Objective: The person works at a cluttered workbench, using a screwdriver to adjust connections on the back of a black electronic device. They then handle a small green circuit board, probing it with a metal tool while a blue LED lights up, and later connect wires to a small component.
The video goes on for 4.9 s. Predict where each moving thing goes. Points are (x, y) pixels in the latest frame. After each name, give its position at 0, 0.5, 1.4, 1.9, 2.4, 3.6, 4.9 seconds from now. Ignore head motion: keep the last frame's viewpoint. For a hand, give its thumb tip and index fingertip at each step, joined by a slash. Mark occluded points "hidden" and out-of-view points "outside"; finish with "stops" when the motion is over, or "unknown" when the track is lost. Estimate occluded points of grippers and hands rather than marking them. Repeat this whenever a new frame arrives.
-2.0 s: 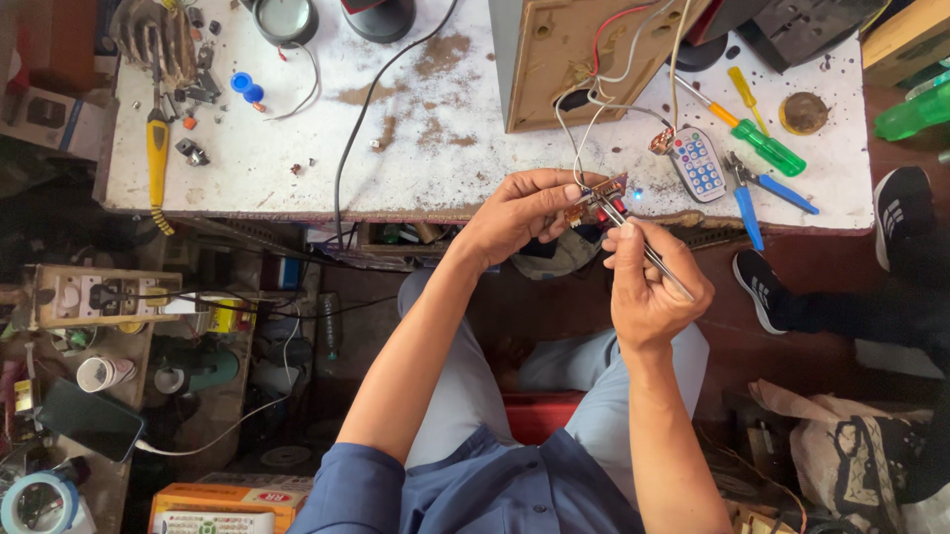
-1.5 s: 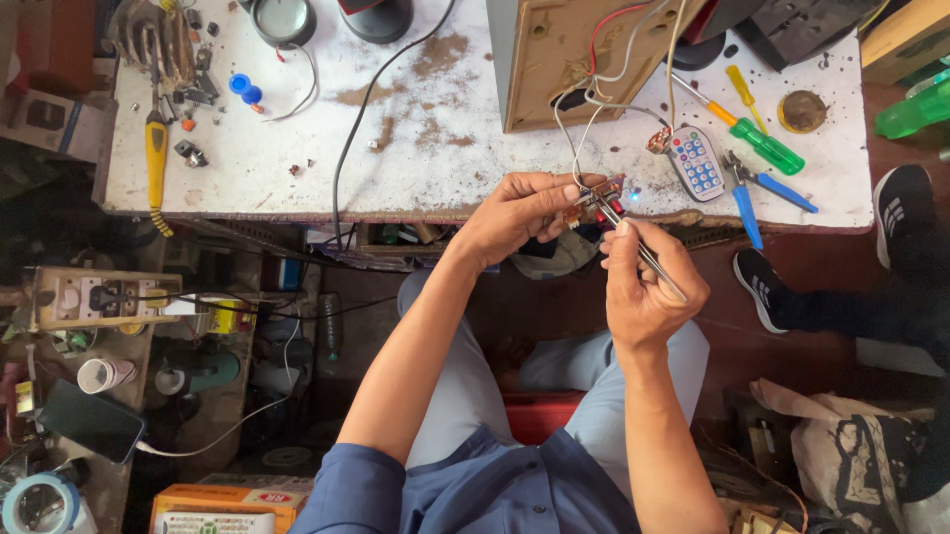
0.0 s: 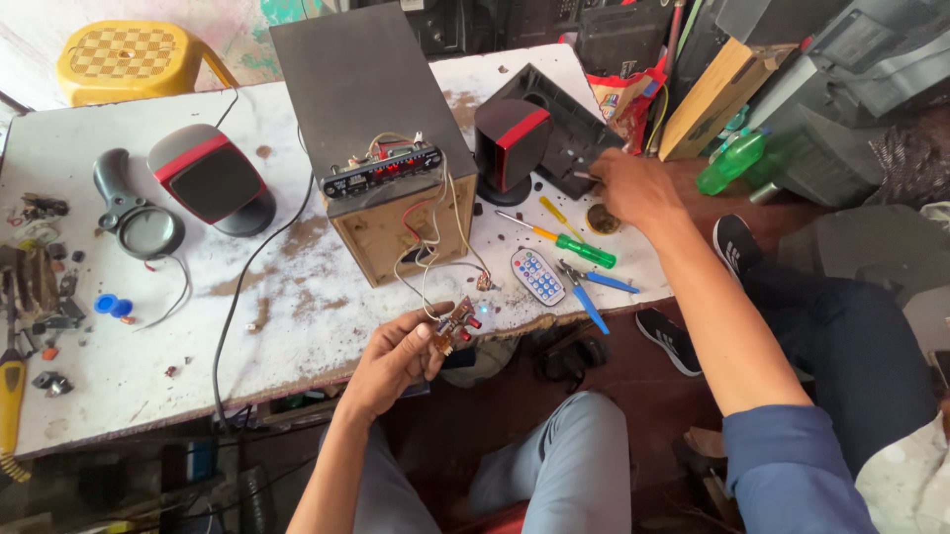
small green and brown circuit board: (453, 325) (422, 300) (422, 300) (422, 300) (422, 300) (422, 300) (456, 304)
metal tweezers: hidden (826, 125) (713, 239) (706, 242) (699, 241) hidden hidden
black speaker front panel: (561, 131) (727, 131) (689, 388) (682, 389) (675, 391) (631, 151) (537, 196)
left hand: (426, 327)/(449, 308) (435, 365)/(399, 324) (600, 418)/(605, 358) (595, 416)/(597, 355) (595, 418)/(597, 356) (417, 368)/(386, 343) (430, 323)/(432, 302)
right hand: (605, 190)/(593, 172) (832, 152)/(818, 127) (679, 274)/(667, 267) (674, 278)/(662, 271) (670, 280)/(661, 273) (689, 185)/(705, 173) (487, 332)/(485, 340)

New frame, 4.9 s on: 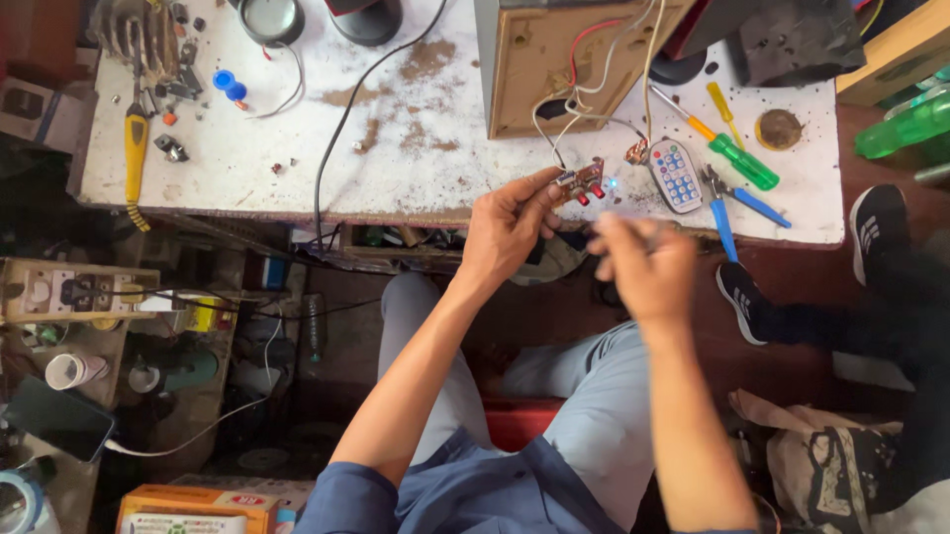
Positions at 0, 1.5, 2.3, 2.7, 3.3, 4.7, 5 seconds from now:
small green and brown circuit board: (580, 182) (592, 198) (591, 197) (590, 197) (591, 197) (563, 180) (570, 190)
metal tweezers: hidden (621, 254) (636, 249) (630, 245) (634, 247) (688, 266) (666, 259)
left hand: (554, 192)/(560, 171) (562, 196)/(604, 180) (554, 198)/(603, 177) (557, 199)/(602, 176) (554, 197)/(602, 176) (586, 218)/(553, 150) (590, 215)/(534, 158)
right hand: (617, 217)/(608, 227) (590, 218)/(592, 222) (599, 218)/(587, 225) (601, 213)/(584, 226) (601, 211)/(585, 227) (685, 259)/(684, 239) (646, 253)/(659, 231)

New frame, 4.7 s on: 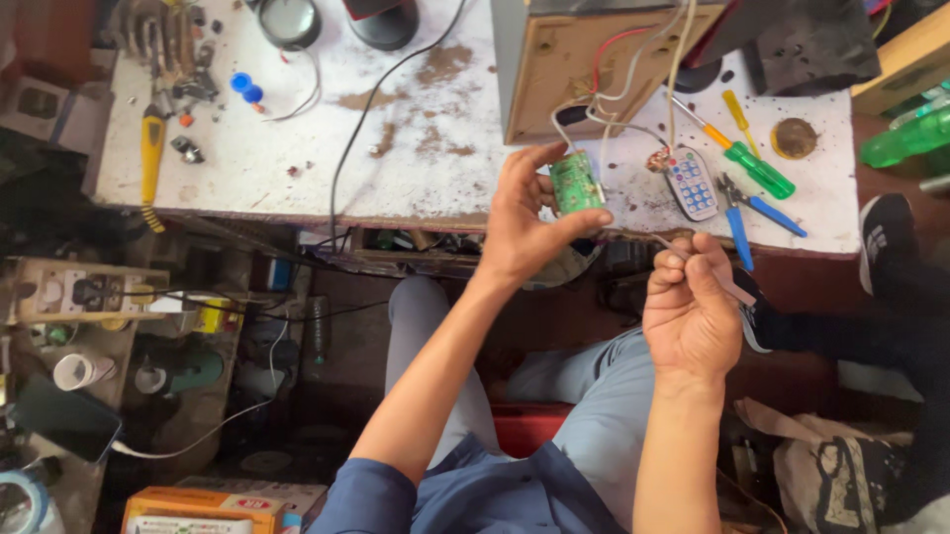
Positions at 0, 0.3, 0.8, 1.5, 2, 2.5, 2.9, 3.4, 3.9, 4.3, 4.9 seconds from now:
small green and brown circuit board: (576, 184) (580, 194) (591, 201) (601, 202) (602, 204) (602, 211) stops
metal tweezers: (704, 268) (682, 262) (622, 269) (611, 264) (623, 264) (629, 270) (631, 272) (622, 261) (624, 265) stops
left hand: (602, 221)/(569, 154) (605, 218)/(550, 162) (603, 220)/(576, 171) (596, 223)/(581, 183) (586, 229)/(583, 189) (572, 220)/(591, 196) (575, 237)/(593, 202) (571, 229)/(591, 204) (570, 234)/(589, 211) (564, 226)/(591, 208) (554, 208)/(592, 204)
right hand: (701, 262)/(699, 242) (662, 256)/(675, 235) (602, 239)/(612, 225) (598, 231)/(605, 220) (607, 231)/(613, 220) (608, 238)/(615, 227) stops

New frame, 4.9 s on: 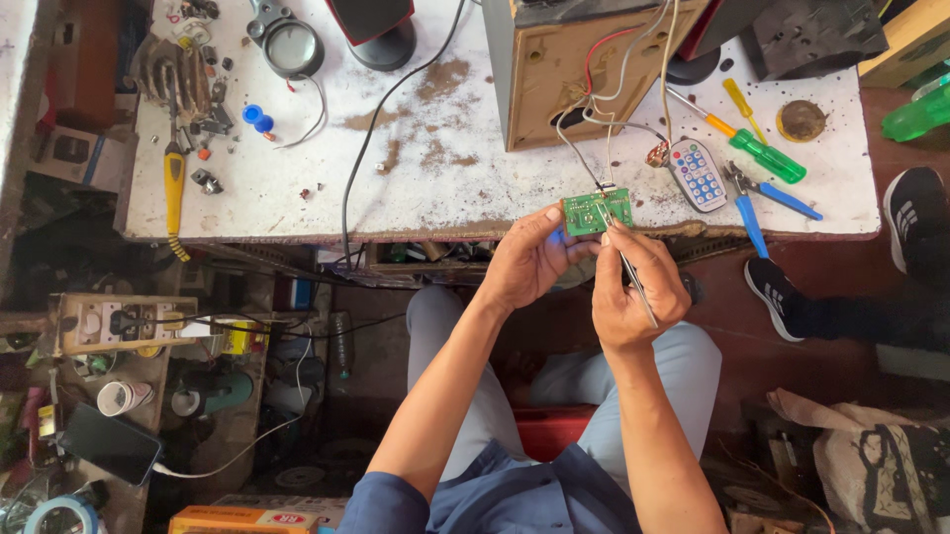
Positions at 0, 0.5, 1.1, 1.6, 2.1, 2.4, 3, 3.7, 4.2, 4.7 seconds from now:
small green and brown circuit board: (597, 212) (596, 213) (580, 210) (573, 216) stops
metal tweezers: (629, 267) (629, 267) (738, 275) (634, 242) (622, 252) (604, 262) (593, 272) (595, 273) (588, 278) (596, 270)
left hand: (554, 210)/(592, 204) (553, 210)/(588, 205) (546, 203)/(575, 190) (557, 208)/(582, 188) (559, 215)/(592, 201) stops
right hand: (610, 236)/(615, 227) (609, 236)/(615, 226) (735, 247)/(697, 233) (593, 226)/(592, 216) (585, 232)/(592, 221) (577, 239)/(587, 222) (577, 239)/(586, 222) (575, 235)/(587, 223) (572, 237)/(581, 224) (572, 237)/(588, 219)

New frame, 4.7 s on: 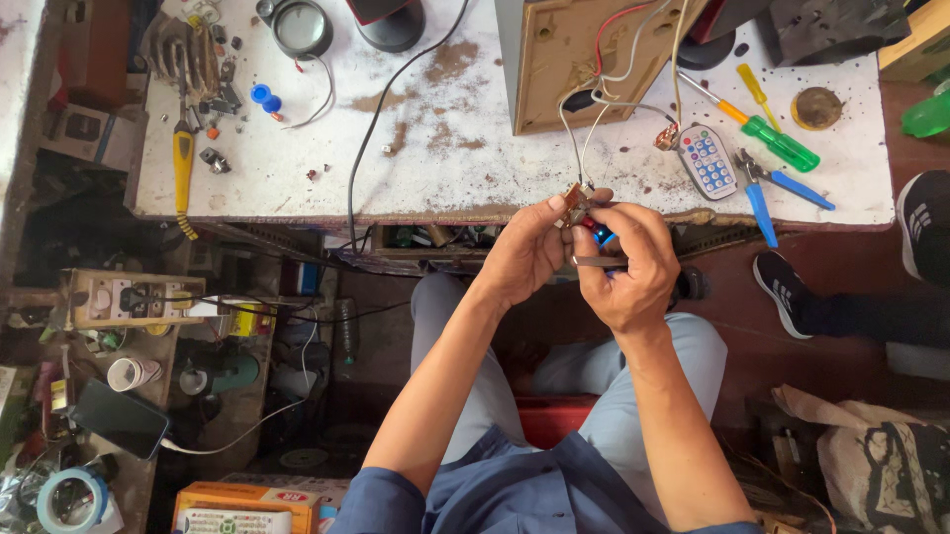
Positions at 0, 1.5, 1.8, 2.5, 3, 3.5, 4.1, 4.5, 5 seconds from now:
small green and brown circuit board: (576, 205) (574, 205) (573, 205) (595, 199) (592, 204) stops
left hand: (556, 198)/(603, 195) (551, 199)/(599, 197) (551, 201)/(603, 196) (571, 195)/(634, 183) (566, 202)/(626, 186) (555, 200)/(616, 184) stops
right hand: (580, 227)/(597, 209) (581, 223)/(595, 212) (580, 226)/(594, 214) (595, 223)/(616, 208) (588, 224)/(613, 215) (580, 223)/(598, 214) (574, 225)/(599, 209) (587, 234)/(602, 211) (579, 225)/(605, 218)

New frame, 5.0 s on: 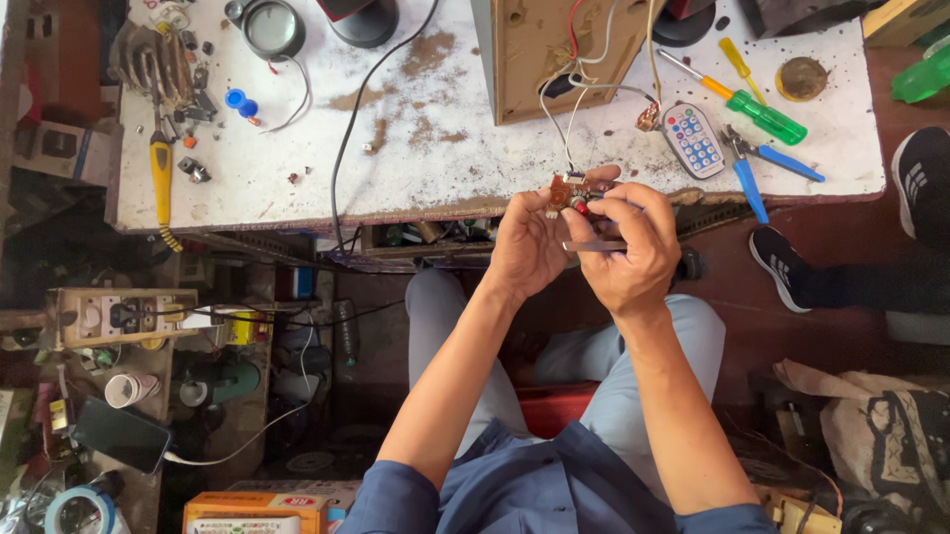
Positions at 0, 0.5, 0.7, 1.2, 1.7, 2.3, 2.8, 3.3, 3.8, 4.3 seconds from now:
metal tweezers: (597, 246) (593, 248) (593, 249) (594, 244) (594, 249) (612, 255) (611, 257) (617, 252) (605, 257) (592, 251)
right hand: (569, 213)/(595, 204) (570, 214)/(590, 204) (573, 215)/(585, 203) (567, 213)/(590, 205) (568, 221)/(593, 198) (591, 217)/(605, 203) (592, 220)/(601, 204) (587, 221)/(607, 208) (594, 224)/(600, 202) (566, 220)/(589, 209)

